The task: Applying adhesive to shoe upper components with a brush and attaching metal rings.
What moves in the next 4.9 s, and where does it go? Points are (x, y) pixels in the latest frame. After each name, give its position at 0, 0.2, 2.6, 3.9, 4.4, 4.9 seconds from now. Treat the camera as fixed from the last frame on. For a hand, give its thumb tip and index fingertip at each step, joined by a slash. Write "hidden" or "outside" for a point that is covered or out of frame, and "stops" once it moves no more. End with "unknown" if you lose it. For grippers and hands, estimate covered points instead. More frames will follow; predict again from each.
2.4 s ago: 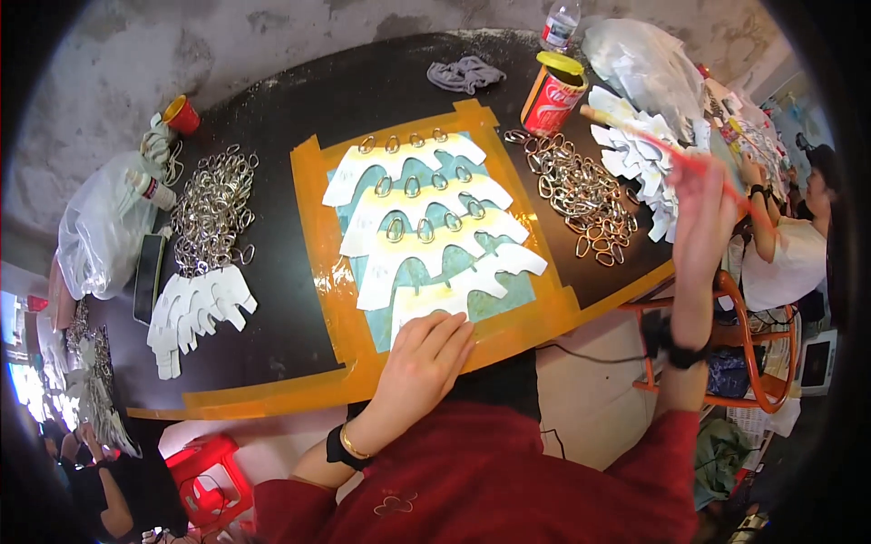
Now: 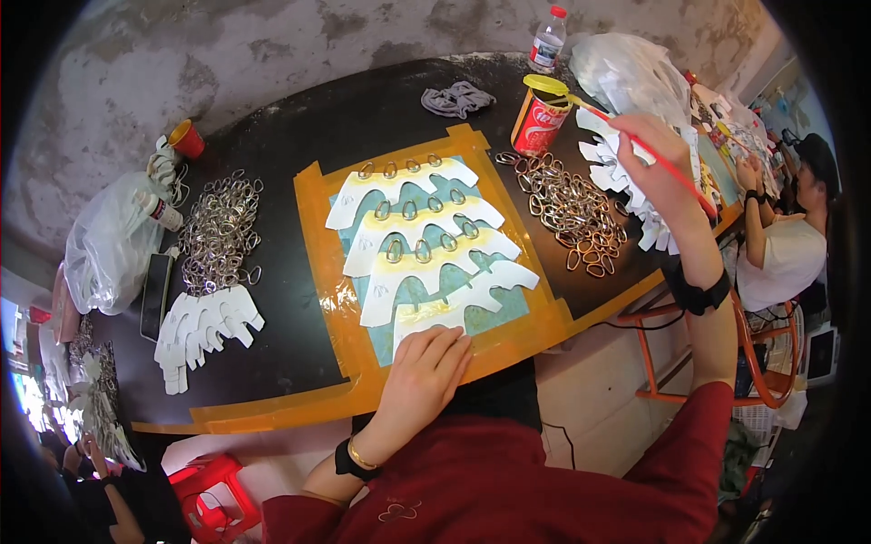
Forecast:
red-handled glue brush: (646, 148) (651, 111) (544, 338) (567, 310) (564, 320) (542, 340)
right hand: (625, 134)/(613, 121) (639, 110)/(624, 105) (549, 350)/(540, 336) (575, 324)/(565, 310) (571, 331)/(560, 321) (549, 351)/(539, 341)

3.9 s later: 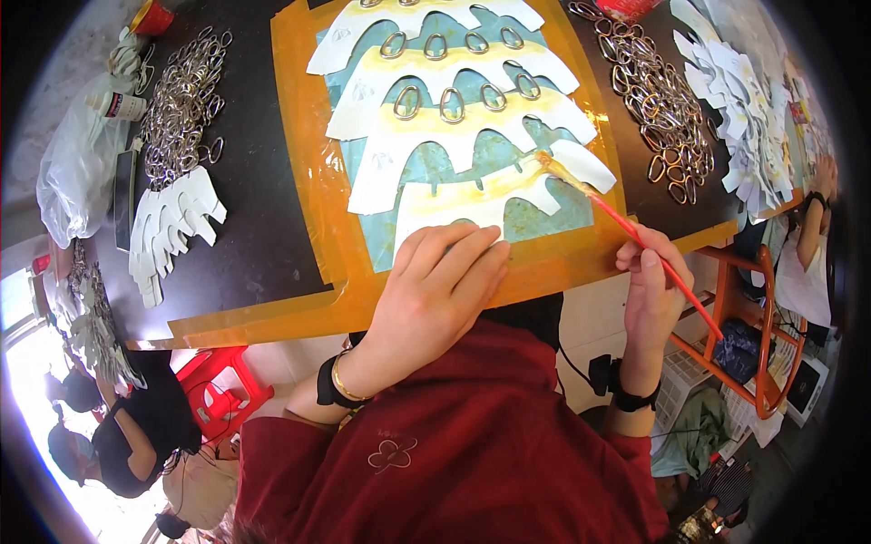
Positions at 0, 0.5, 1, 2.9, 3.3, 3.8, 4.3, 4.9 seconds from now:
red-handled glue brush: (634, 235) (630, 249) (597, 268) (646, 233) (652, 244) (615, 259) (596, 274) (581, 274)
right hand: (639, 256)/(631, 234) (634, 266)/(624, 249) (601, 283)/(594, 270) (644, 251)/(641, 235) (653, 260)/(651, 238) (610, 282)/(609, 265) (597, 293)/(597, 277) (582, 292)/(582, 276)

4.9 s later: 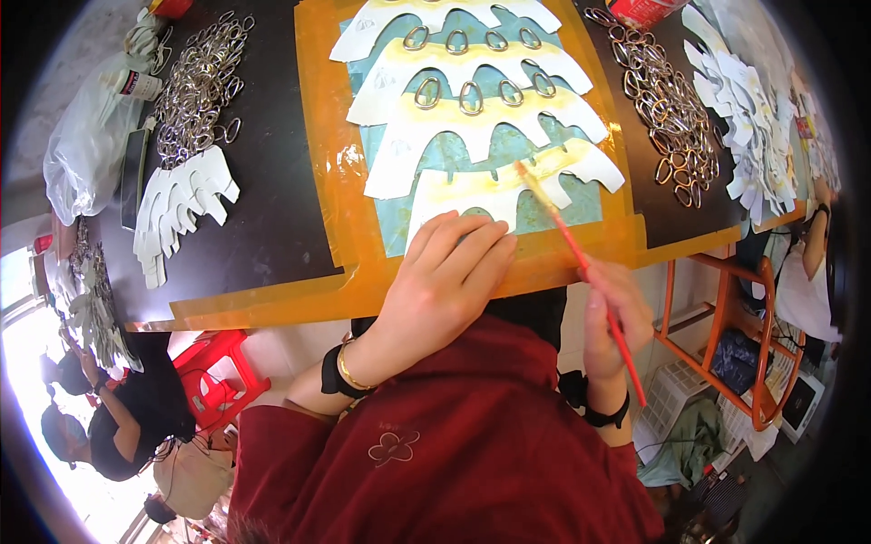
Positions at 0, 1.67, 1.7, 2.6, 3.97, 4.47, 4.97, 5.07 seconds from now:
red-handled glue brush: (588, 269) (573, 287) (577, 289) (579, 275) (527, 285) (548, 294) (565, 290) (551, 295)
left hand: (496, 258)/(509, 238) (500, 258)/(509, 238) (500, 258)/(509, 238) (467, 271)/(480, 254) (435, 257)/(438, 246) stops
right hand: (588, 288)/(589, 271) (581, 297)/(576, 282) (584, 299)/(579, 284) (579, 290)/(574, 277) (534, 292)/(524, 282) (552, 304)/(543, 291) (568, 302)/(559, 292) (558, 304)/(549, 294)

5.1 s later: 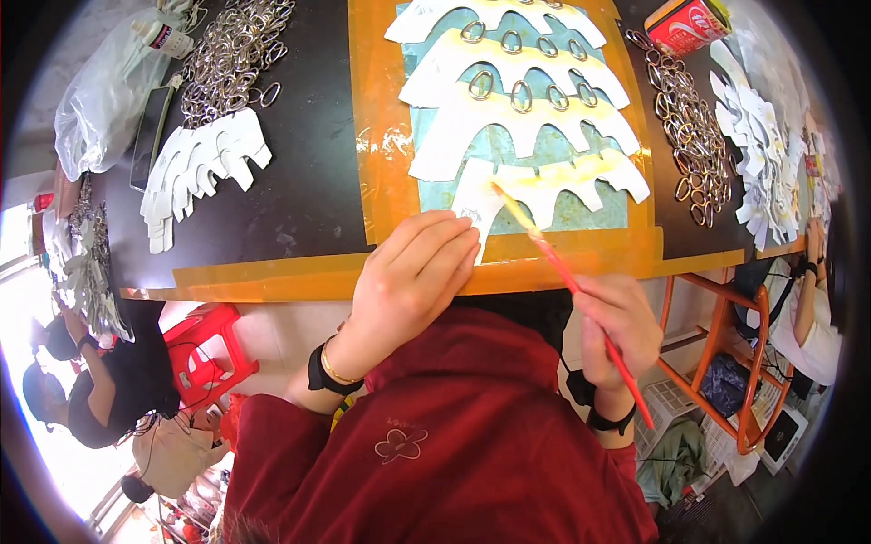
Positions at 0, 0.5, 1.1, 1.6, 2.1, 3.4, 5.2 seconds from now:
red-handled glue brush: (577, 292) (571, 288) (583, 300) (598, 303) (616, 303) (562, 304) (640, 289)
right hand: (581, 302)/(577, 291) (576, 298)/(572, 290) (583, 307)/(580, 298) (602, 308)/(598, 296) (611, 311)/(608, 300) (560, 308)/(555, 295) (634, 297)/(638, 284)

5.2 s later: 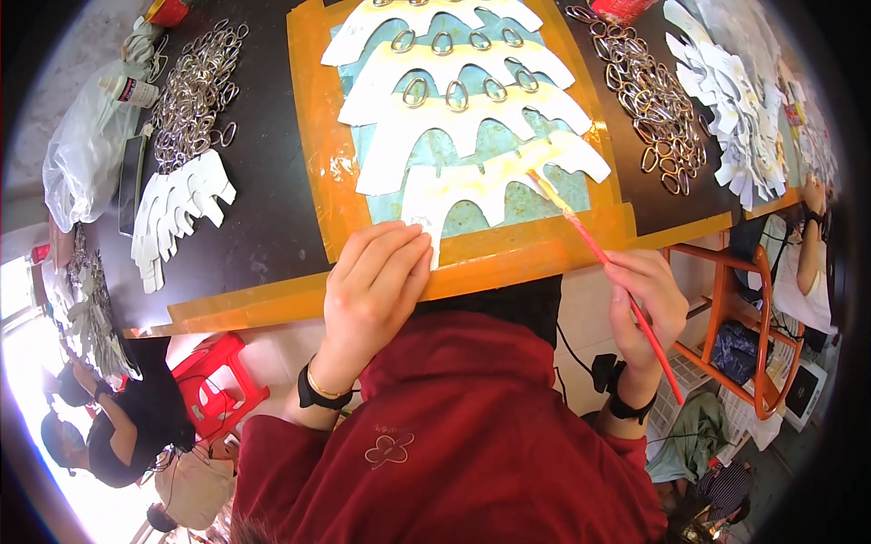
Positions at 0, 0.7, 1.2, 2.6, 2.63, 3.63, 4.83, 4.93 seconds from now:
red-handled glue brush: (612, 272) (629, 259) (668, 188) (745, 50) stops
left hand: (420, 249)/(422, 237) (419, 248)/(420, 236) (421, 252)/(421, 241) (449, 287)/(470, 241) (464, 258)/(485, 202) outside (410, 237)/(383, 228) (419, 223)/(385, 218)
right hand: (611, 280)/(611, 267) (626, 263)/(625, 249) (686, 208)/(674, 193) (678, 34)/(679, 15) (674, 37)/(676, 16) (643, 251)/(639, 237) (647, 161)/(653, 159) (663, 148)/(667, 144)

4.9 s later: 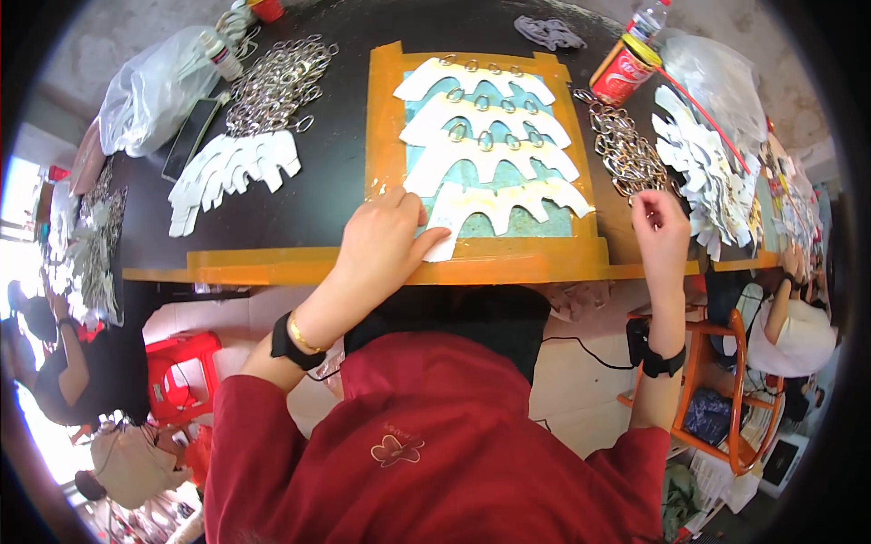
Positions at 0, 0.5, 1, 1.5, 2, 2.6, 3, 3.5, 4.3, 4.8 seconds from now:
oval metal ring: (645, 212) (592, 194) (577, 209) (576, 210) (566, 201) (579, 200) (503, 175) (473, 173) stops
left hand: (439, 231)/(414, 222) (443, 229)/(418, 224) (448, 228)/(434, 199) (452, 227)/(438, 185) (430, 200)/(414, 171) (442, 206)/(433, 179) (441, 217)/(433, 194) (448, 199)/(455, 179) (465, 210)/(463, 188) (455, 201)/(460, 187)
right hand: (636, 201)/(640, 198) (602, 186)/(596, 184) (585, 199)/(579, 201) (587, 203)/(581, 205) (578, 191)/(570, 196) (593, 189)/(590, 187) (515, 163)/(514, 162) (480, 162)/(482, 162) (479, 167)/(479, 161) (481, 182)/(480, 178)

